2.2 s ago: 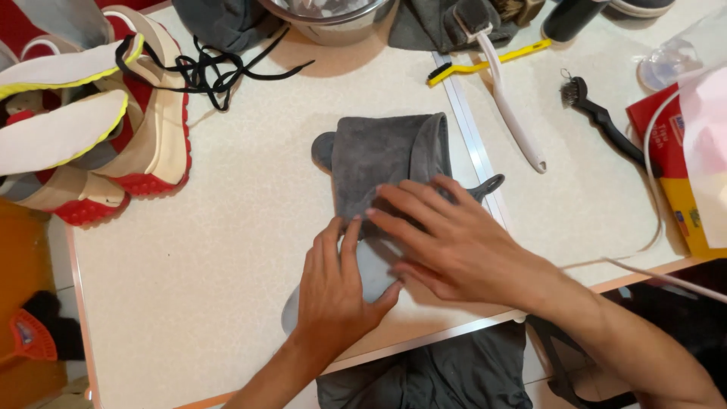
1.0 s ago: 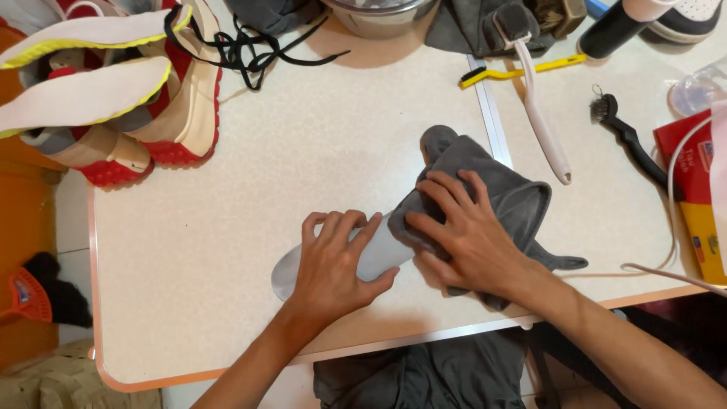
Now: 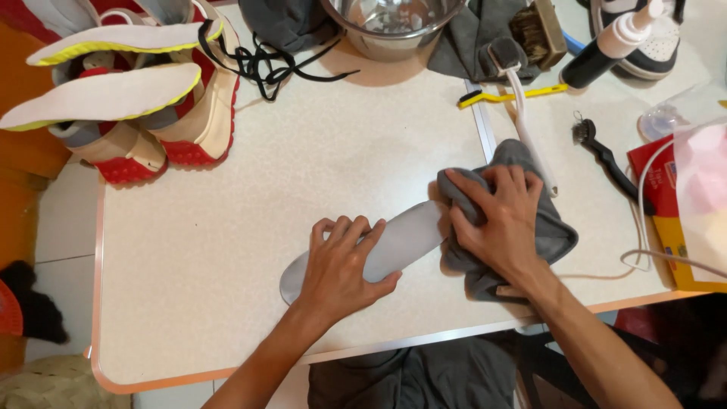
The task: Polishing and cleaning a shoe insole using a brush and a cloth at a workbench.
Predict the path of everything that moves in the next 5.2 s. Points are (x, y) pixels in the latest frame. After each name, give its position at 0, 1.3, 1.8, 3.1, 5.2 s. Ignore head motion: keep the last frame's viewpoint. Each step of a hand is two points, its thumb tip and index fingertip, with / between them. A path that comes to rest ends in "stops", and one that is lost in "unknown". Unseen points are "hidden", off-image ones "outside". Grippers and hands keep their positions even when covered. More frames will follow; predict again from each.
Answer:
dark grey cloth with hanging loop: (505, 218) (488, 180) (483, 204) (498, 209) (295, 152)
light grey shoe insole: (373, 250) (398, 238) (379, 255) (384, 262) (390, 247)
left hand: (398, 271)/(382, 225) (427, 251)/(388, 212) (396, 167)/(397, 175) (407, 178)/(399, 191) unknown
right hand: (454, 206)/(449, 178) (428, 176)/(424, 163) (436, 240)/(419, 225) (432, 240)/(422, 224) (370, 135)/(366, 120)

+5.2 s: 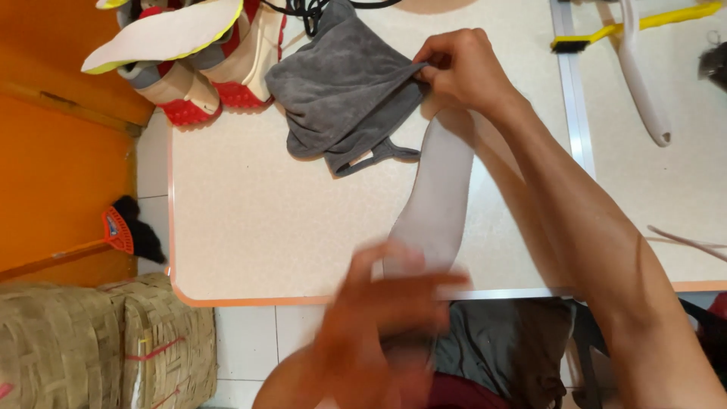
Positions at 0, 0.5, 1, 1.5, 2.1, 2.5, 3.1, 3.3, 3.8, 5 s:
dark grey cloth with hanging loop: (341, 93) (378, 81) (379, 80) (375, 110) (368, 105) (375, 137) (367, 128) (372, 127) (383, 119) (401, 115)
light grey shoe insole: (437, 199) (450, 209) (428, 227) (403, 254) (426, 244) (426, 248) (425, 246) (423, 246) (422, 247) (434, 238)
right hand: (423, 72)/(419, 54) (473, 49)/(477, 44) (477, 58)/(484, 53) (442, 104)/(459, 91) (420, 180)/(417, 171) (434, 215)/(425, 219) (412, 190)/(403, 183) (428, 196)/(421, 197) (480, 205)/(453, 197) (543, 143)/(533, 106)

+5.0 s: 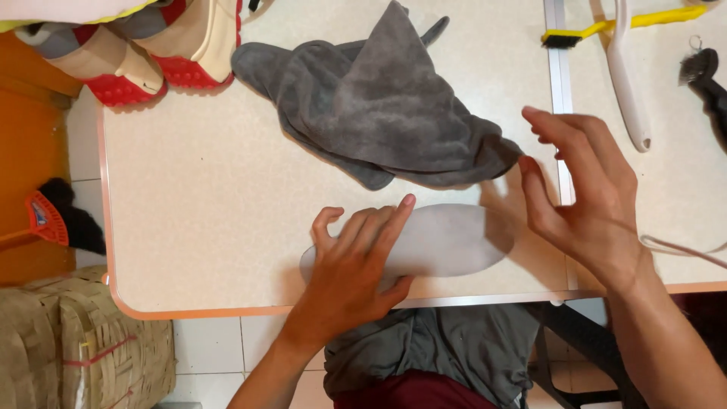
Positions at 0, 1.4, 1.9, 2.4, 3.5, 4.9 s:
dark grey cloth with hanging loop: (381, 111) (381, 111) (326, 33) (290, 112) stops
light grey shoe insole: (411, 242) (430, 224) stops
black pump bottle with white top: hidden hidden outside (680, 80) (508, 216) (448, 197)
left hand: (409, 272)/(407, 202) (427, 185)/(427, 143) (369, 58)/(384, 42) (420, 85)/(394, 104) (421, 107)/(397, 114) (432, 136)/(421, 148)

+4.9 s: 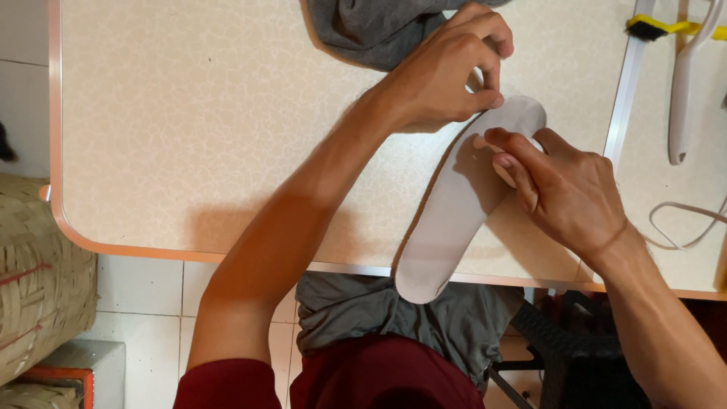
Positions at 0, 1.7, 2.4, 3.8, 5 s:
black pump bottle with white top: (517, 170) hidden outside stops
white-handled brush with dark head: (684, 74) (684, 74) outside (657, 99) (617, 128)
left hand: (504, 98)/(486, 109) (518, 95)/(507, 102) (502, 82)/(510, 95) (437, 191)/(506, 72) (436, 190)/(500, 76)

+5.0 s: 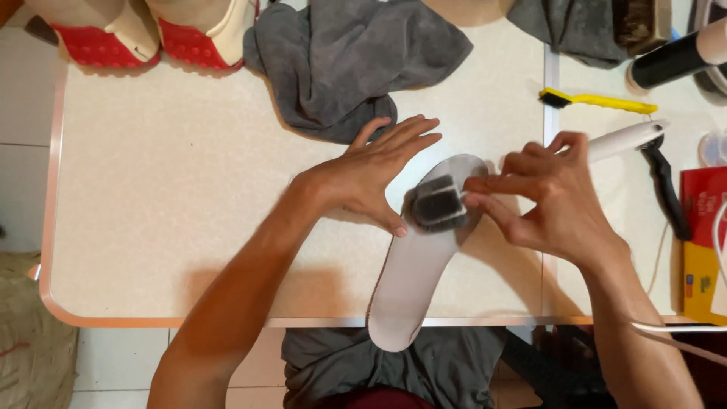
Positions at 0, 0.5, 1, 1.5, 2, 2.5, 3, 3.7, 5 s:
white-handled brush with dark head: (540, 170) (547, 171) (582, 156) (590, 138) (569, 149) (552, 168) (533, 170) (526, 173) (556, 181)
right hand: (481, 175)/(479, 166) (482, 184)/(487, 177) (492, 178)/(493, 170) (495, 168)/(499, 157) (483, 170)/(488, 165) (493, 183)/(491, 174) (477, 192)/(478, 180) (470, 194)/(470, 187) (486, 191)/(486, 179)

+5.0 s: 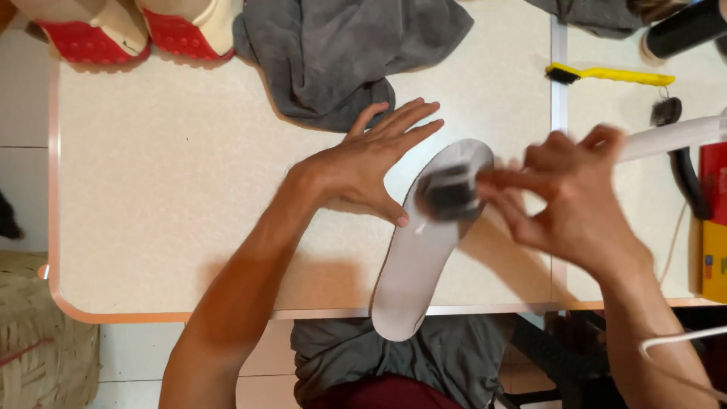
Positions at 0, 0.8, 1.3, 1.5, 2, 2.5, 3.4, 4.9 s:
white-handled brush with dark head: (562, 161) (584, 131) (595, 141) (586, 137) (592, 152) (586, 121) (532, 130) (558, 121)
left hand: (403, 226)/(439, 119) (401, 227)/(441, 119) (400, 230)/(442, 122) (390, 251)/(447, 133) (388, 252)/(447, 138) (389, 253)/(449, 139) (392, 252)/(444, 130) (392, 251)/(440, 124)
right hand: (489, 175)/(488, 163) (489, 152)/(484, 151) (517, 150)/(522, 138) (503, 172)/(502, 161) (509, 168)/(509, 156) (507, 152)/(505, 146) (458, 187)/(471, 182) (465, 160)/(474, 161)

